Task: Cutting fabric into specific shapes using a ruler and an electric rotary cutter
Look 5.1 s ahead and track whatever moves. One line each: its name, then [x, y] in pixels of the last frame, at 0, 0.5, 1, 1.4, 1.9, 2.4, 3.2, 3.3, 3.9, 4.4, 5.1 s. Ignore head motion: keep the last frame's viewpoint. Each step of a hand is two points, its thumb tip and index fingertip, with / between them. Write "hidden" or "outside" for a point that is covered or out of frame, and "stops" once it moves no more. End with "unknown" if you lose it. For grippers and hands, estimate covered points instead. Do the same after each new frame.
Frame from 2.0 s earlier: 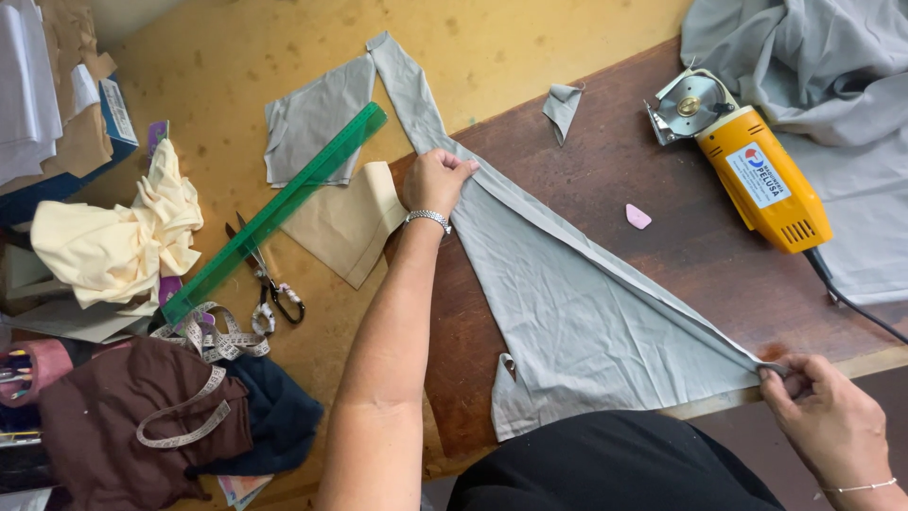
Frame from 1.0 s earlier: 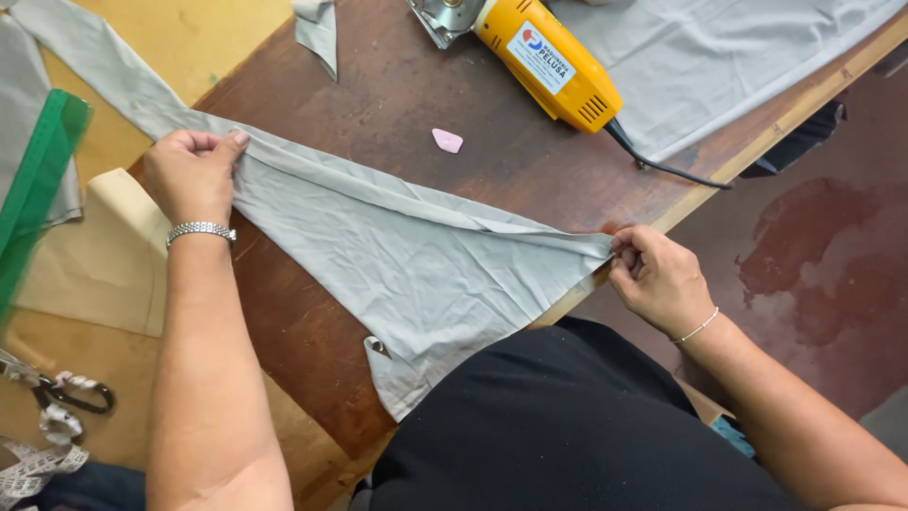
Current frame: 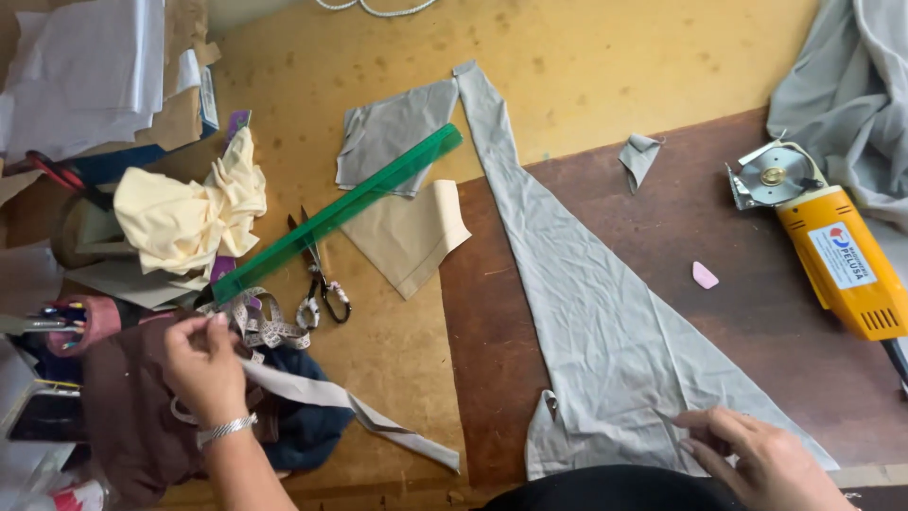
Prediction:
green plastic ruler: [338, 213] [339, 207] [432, 222] [592, 305] [628, 297] [633, 293] [623, 284] [624, 283] [645, 300] [648, 310] [637, 302]
narrow gray fabric strip: [348, 405] [317, 395] stops
left hand: [230, 314]/[214, 318] [371, 193]/[372, 186] [490, 204]/[478, 192] [633, 316]/[648, 301] [585, 277]/[568, 238] [600, 287]/[568, 224] [613, 294]/[580, 228] [613, 295]/[579, 227] [611, 283]/[570, 221] [600, 279]/[558, 214] [599, 282]/[554, 214]
right hand: [685, 453]/[674, 429] [713, 439]/[701, 429] [685, 420]/[721, 362] [716, 432]/[716, 373] [692, 400]/[709, 353] [762, 448]/[793, 393] [780, 460]/[830, 423] [782, 457]/[827, 424] [788, 459]/[826, 424] [788, 464]/[806, 422] [775, 461]/[809, 416]

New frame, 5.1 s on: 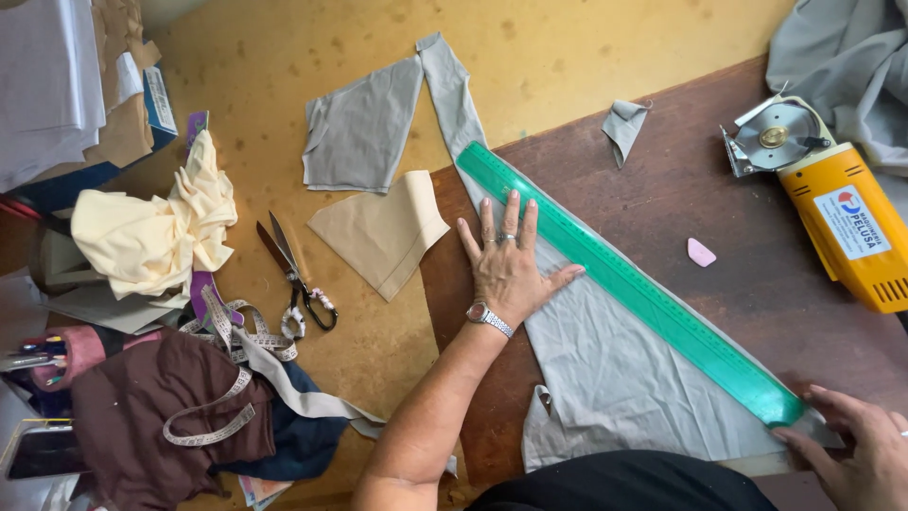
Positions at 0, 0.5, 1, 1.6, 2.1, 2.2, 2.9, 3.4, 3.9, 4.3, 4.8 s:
green plastic ruler: [627, 284] [621, 282] [610, 284] [601, 273] [580, 264] [573, 262] [557, 251] [556, 249] [556, 252] [560, 253] [571, 266]
pink tailor's chalk: [701, 253] [701, 253] [701, 253] [678, 240] [576, 178] [522, 144] [488, 134] [473, 142] [457, 146] [471, 114] [547, 109]
left hand: [583, 269]/[531, 199] [582, 267]/[526, 199] [576, 266]/[522, 203] [547, 215]/[491, 173] [542, 215]/[488, 174] [539, 215]/[488, 176] [539, 221]/[488, 175] [540, 221]/[488, 172] [539, 222]/[486, 174] [539, 221]/[488, 174] [536, 211]/[478, 167]
right hand: [779, 436]/[815, 389] [774, 433]/[822, 377] [715, 314]/[712, 270] [683, 245]/[701, 241] [569, 190]/[588, 177] [522, 159]/[532, 147] [488, 135]/[491, 128] [477, 134]/[471, 134] [454, 144]/[457, 146] [472, 112]/[473, 114] [583, 280]/[566, 243]

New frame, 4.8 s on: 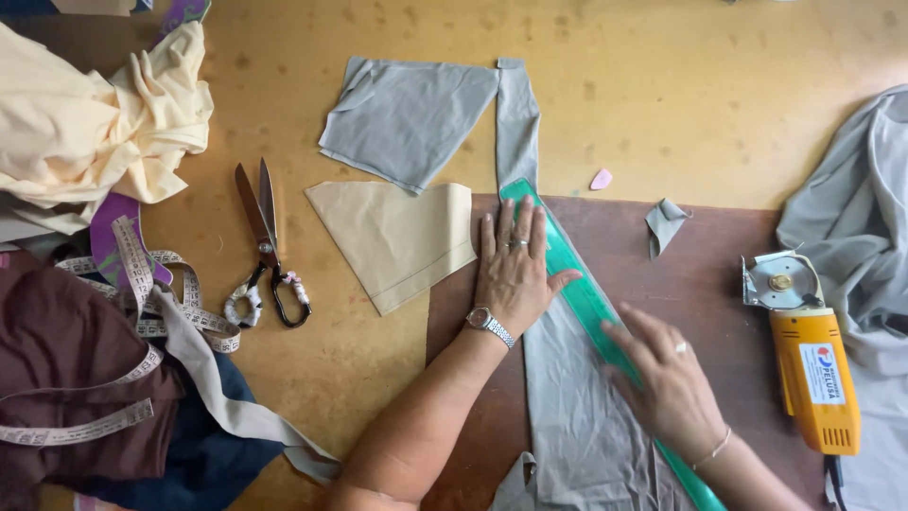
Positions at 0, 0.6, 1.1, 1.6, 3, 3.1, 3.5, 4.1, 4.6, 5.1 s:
green plastic ruler: [607, 341] [669, 306] [699, 346] [716, 345] [552, 505] outside outside outside outside outside
pink tailor's chalk: [600, 179] [600, 179] [600, 179] [600, 179] [601, 241] [627, 276] outside outside outside outside
left hand: [582, 274]/[539, 209] [598, 346]/[559, 265] [622, 483]/[591, 391] [624, 486]/[609, 433] outside/[512, 504] outside outside outside outside outside
right hand: [611, 358]/[609, 317] [682, 417]/[681, 377] [729, 460]/[754, 412] outside/[787, 484] [604, 241]/[609, 239] [632, 283]/[637, 282] outside outside outside outside

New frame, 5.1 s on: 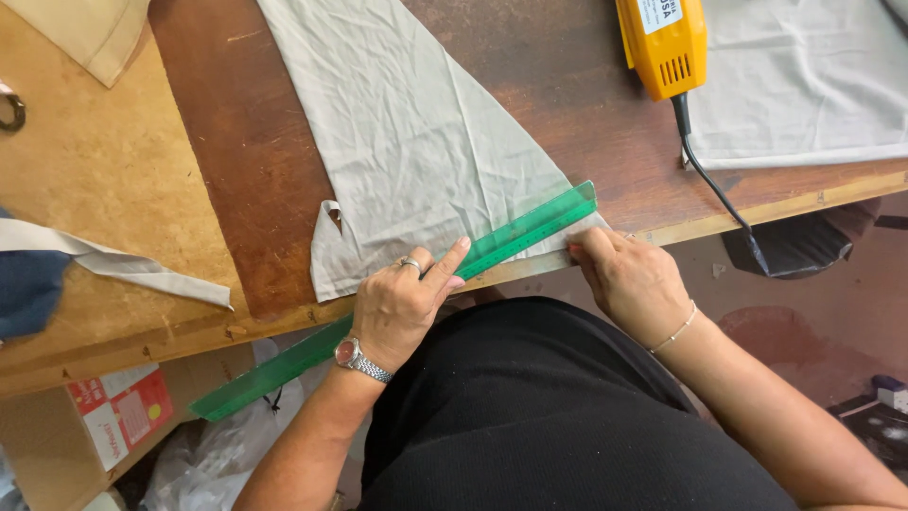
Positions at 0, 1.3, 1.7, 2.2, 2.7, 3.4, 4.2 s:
green plastic ruler: [397, 301] [262, 193] [257, 188] [256, 192] [254, 191] [223, 183] outside
pink tailor's chalk: [573, 248] [394, 163] [380, 85] [382, 71] [387, 68] [391, 99] [257, 76]
left hand: [460, 278]/[468, 241] [333, 162]/[323, 117] [326, 157]/[323, 114] [326, 158]/[322, 114] [324, 157]/[322, 114] [298, 152]/[267, 86] outside
right hand: [578, 256]/[589, 256] [450, 219]/[460, 213] [444, 142]/[446, 122] [454, 124]/[455, 110] [456, 118]/[457, 105] [465, 163]/[465, 133] [364, 148]/[363, 142]

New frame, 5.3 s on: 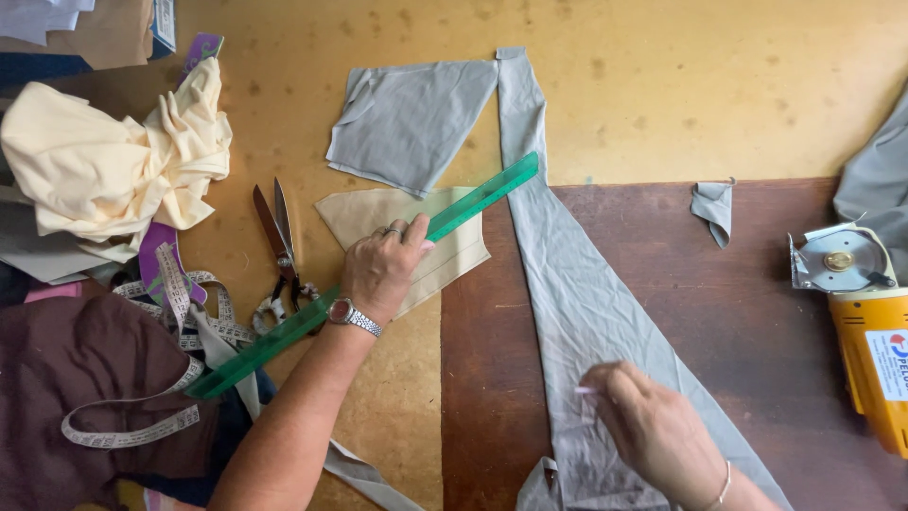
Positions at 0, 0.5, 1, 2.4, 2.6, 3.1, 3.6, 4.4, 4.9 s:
green plastic ruler: [366, 275] [369, 277] [367, 283] outside outside [649, 488] [667, 455] [646, 397] [643, 393]
pink tailor's chalk: [586, 390] [525, 194] [516, 200] outside outside outside outside outside outside
left hand: [433, 244]/[419, 225] [428, 245]/[420, 217] [428, 245]/[420, 218] outside outside outside [664, 460]/[683, 460] [664, 445]/[676, 423] [661, 465]/[677, 439]
right hand: [591, 396]/[590, 386] [524, 202]/[530, 193] [526, 205]/[531, 199] outside outside outside outside outside outside

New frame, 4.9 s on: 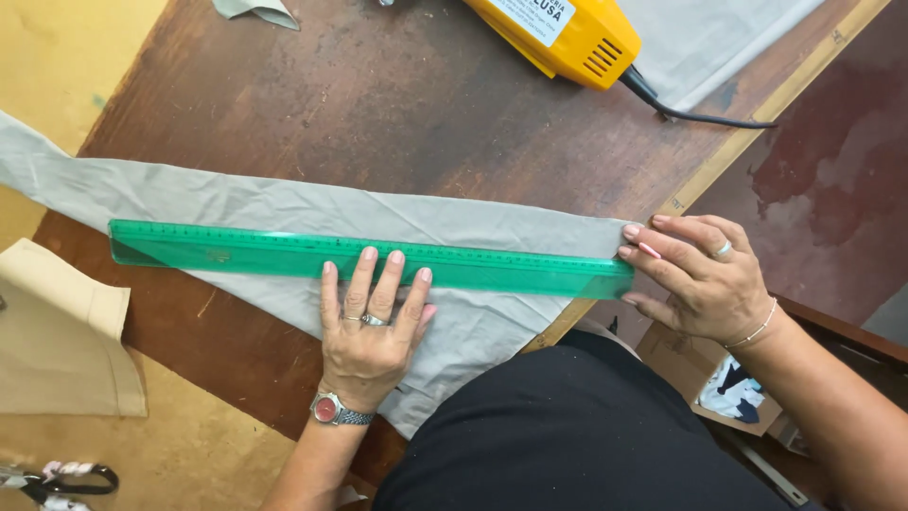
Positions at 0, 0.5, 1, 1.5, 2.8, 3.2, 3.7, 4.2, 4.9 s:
green plastic ruler: [372, 261] [357, 261] [375, 263] [351, 258] [356, 262] [342, 260] [344, 270] [316, 270] [258, 273]
pink tailor's chalk: [648, 250] [648, 250] [647, 253] [678, 236] [567, 262] [363, 241] [373, 240] [450, 246] [437, 233]
left hand: [435, 306]/[428, 271] [435, 315]/[431, 285] [448, 326]/[443, 285] [457, 324]/[459, 286] [442, 323]/[443, 292] [438, 326]/[436, 296] [430, 330]/[430, 304] [427, 356]/[401, 297] [278, 289]/[222, 262]
right hand: [623, 294]/[621, 245] [614, 292]/[622, 246] [613, 291]/[621, 248] [677, 240]/[651, 243] [585, 263]/[566, 255] [385, 242]/[379, 241] [392, 248]/[376, 239] [455, 244]/[448, 237] [442, 236]/[431, 227]

